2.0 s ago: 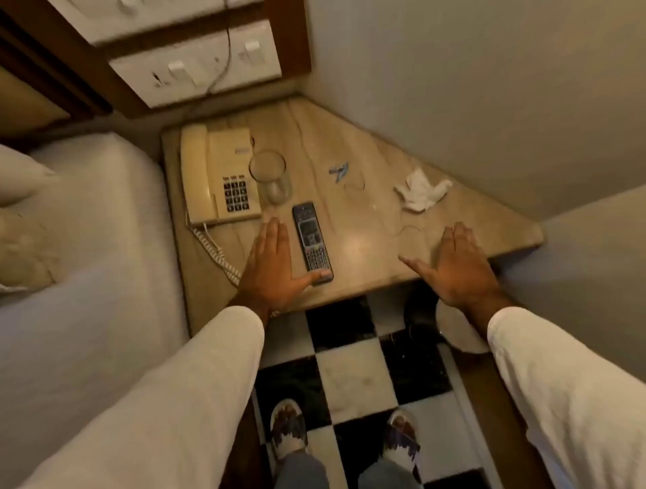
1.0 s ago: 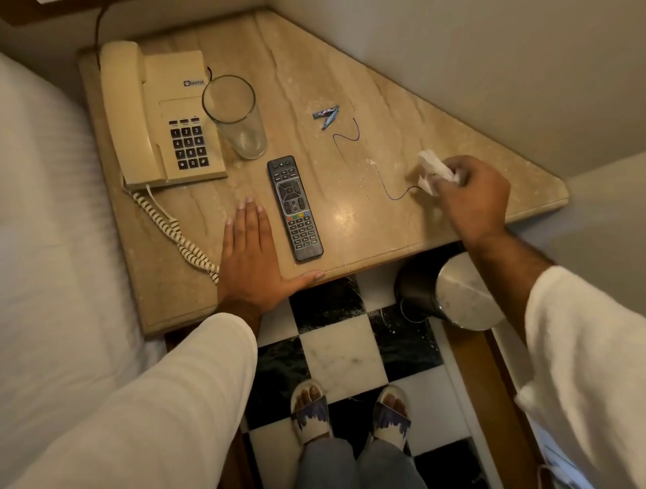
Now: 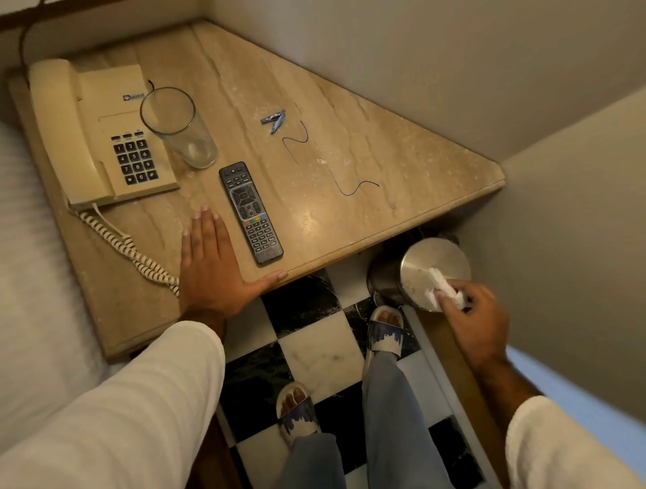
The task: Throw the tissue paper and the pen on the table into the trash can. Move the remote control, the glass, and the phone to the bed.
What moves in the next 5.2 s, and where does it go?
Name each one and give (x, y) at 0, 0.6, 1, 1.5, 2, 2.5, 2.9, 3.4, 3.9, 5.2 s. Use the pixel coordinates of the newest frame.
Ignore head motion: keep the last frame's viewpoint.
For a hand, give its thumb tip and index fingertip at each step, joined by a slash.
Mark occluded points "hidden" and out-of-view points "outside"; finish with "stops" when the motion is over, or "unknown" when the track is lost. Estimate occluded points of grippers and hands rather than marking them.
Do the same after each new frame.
crumpled white tissue: (445, 289) (426, 285) hidden hidden hidden hidden hidden hidden hidden hidden
small blue clip-like piece: (275, 120) (275, 120) (275, 120) (271, 123) (442, 265) (453, 296) hidden hidden hidden hidden
black remote control: (251, 213) (251, 213) (251, 213) (251, 213) (251, 213) (251, 213) (251, 213) (251, 213) (244, 196) outside
left hand: (284, 270)/(214, 214) (282, 271)/(214, 214) (284, 270)/(212, 215) (283, 270)/(212, 216) (283, 272)/(214, 216) (283, 271)/(213, 214) (283, 270)/(213, 216) (282, 272)/(212, 216) (264, 202)/(225, 194) (213, 129)/(139, 114)
right hand: (438, 297)/(447, 287) (424, 285)/(438, 279) (369, 216)/(374, 237) (283, 123)/(279, 114) (438, 274)/(439, 262) (430, 293)/(443, 286) (378, 249)/(387, 228) (273, 225)/(282, 158) stops

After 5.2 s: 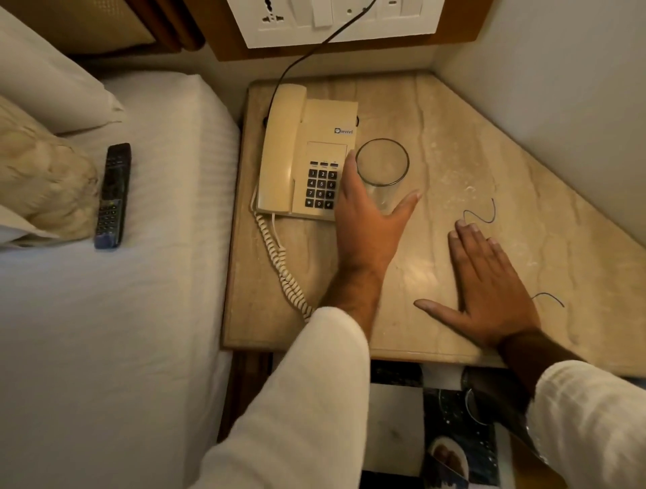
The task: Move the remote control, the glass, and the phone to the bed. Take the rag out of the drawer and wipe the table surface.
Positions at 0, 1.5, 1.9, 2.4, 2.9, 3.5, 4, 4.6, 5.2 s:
beige corded telephone: (308, 154) (308, 154) (319, 171) (132, 336) (83, 340) (93, 335) stops
left hand: (416, 192)/(353, 157) (265, 168)/(242, 163) (302, 177)/(277, 180) (66, 364)/(73, 342) (39, 359)/(41, 346) (318, 294)/(300, 262) (321, 259)/(282, 223) stops
right hand: (419, 296)/(458, 229) (360, 202)/(389, 173) (344, 204)/(346, 190) (177, 392)/(202, 354) (105, 384)/(132, 354) (348, 270)/(384, 231) (357, 326)/(361, 331) (360, 344)/(358, 340) (359, 449)/(357, 469)

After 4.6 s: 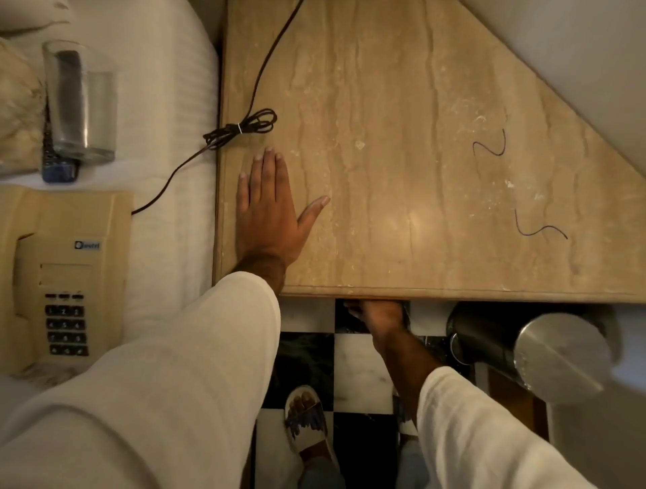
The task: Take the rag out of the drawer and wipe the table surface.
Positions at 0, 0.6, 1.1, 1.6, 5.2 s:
red rag: hidden (338, 323) (325, 323) (381, 324) (396, 170)
right hand: (358, 289)/(355, 287) (360, 388)/(359, 406) (360, 307)/(364, 297) (397, 318)/(381, 307) (388, 269)/(358, 278)

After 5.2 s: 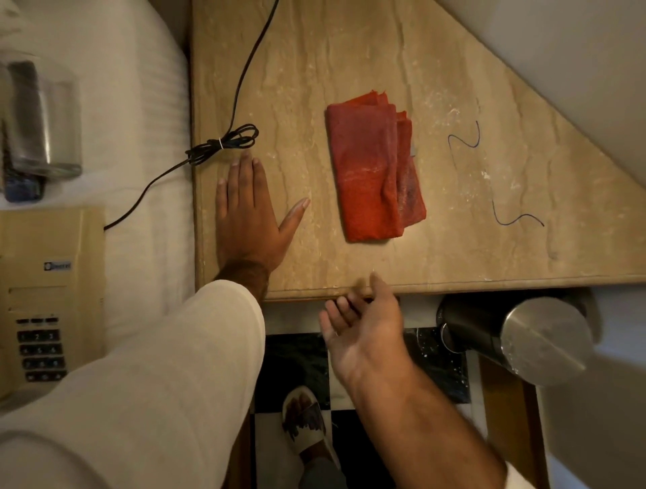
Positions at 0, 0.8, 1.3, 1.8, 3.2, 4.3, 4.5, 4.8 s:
red rag: (373, 167) (453, 112) (458, 112) (461, 125) (473, 202) (268, 53) (239, 65) (306, 34)
right hand: (372, 267)/(343, 278) (437, 111)/(471, 79) (437, 109)/(473, 77) (440, 121)/(476, 88) (458, 211)/(492, 169) (246, 76)/(266, 32) (229, 117)/(226, 64) (297, 68)/(313, 14)

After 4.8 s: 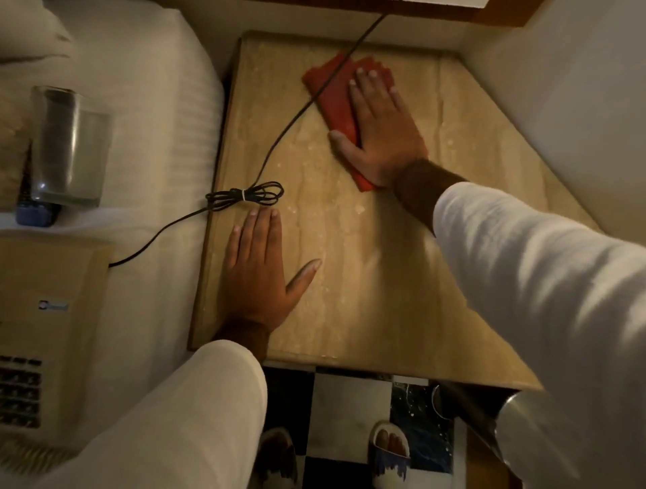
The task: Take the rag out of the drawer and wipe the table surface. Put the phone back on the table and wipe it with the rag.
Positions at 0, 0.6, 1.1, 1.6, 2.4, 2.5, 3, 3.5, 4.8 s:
beige corded telephone: (42, 338) (42, 338) (42, 338) (30, 334) (458, 184) (423, 169) (290, 138) (312, 139) (316, 144)
red rag: (350, 113) (515, 265) (515, 352) (515, 352) (515, 352) (515, 352) (515, 352) (515, 352) (288, 151)
left hand: (312, 258)/(269, 213) (316, 259)/(272, 211) (155, 319)/(161, 298) outside/(22, 321) (453, 153)/(411, 145) (407, 145)/(373, 144) (265, 135)/(239, 130) (293, 132)/(249, 125) (279, 117)/(269, 100)
right hand: (333, 131)/(358, 80) (483, 262)/(541, 238) (224, 317)/(228, 290) (71, 358)/(114, 323) (515, 229)/(508, 204) (482, 201)/(474, 180) (344, 170)/(346, 135) (366, 171)/(377, 138) (334, 206)/(381, 156)

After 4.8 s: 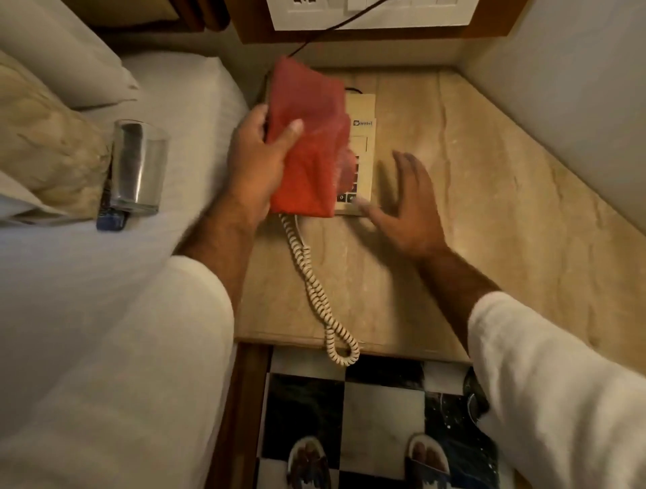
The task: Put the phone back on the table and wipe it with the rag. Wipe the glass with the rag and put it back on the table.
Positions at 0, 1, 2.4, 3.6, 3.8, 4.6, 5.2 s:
clear drinking glass: (138, 168) (138, 168) (138, 168) (138, 168) (138, 168) (141, 160) (449, 244)
red rag: (310, 139) (308, 93) (310, 174) (351, 237) (356, 251) (351, 263) (351, 263)
left hand: (301, 126)/(292, 115) (324, 127)/(312, 87) (289, 207)/(272, 177) (374, 256)/(359, 224) (390, 274)/(372, 235) (169, 183)/(103, 154) (443, 267)/(421, 228)
right hand: (351, 200)/(390, 156) (340, 207)/(370, 152) (339, 208)/(371, 152) (388, 218)/(419, 179) (430, 247)/(464, 213) (428, 247)/(462, 214) (441, 231)/(397, 232)

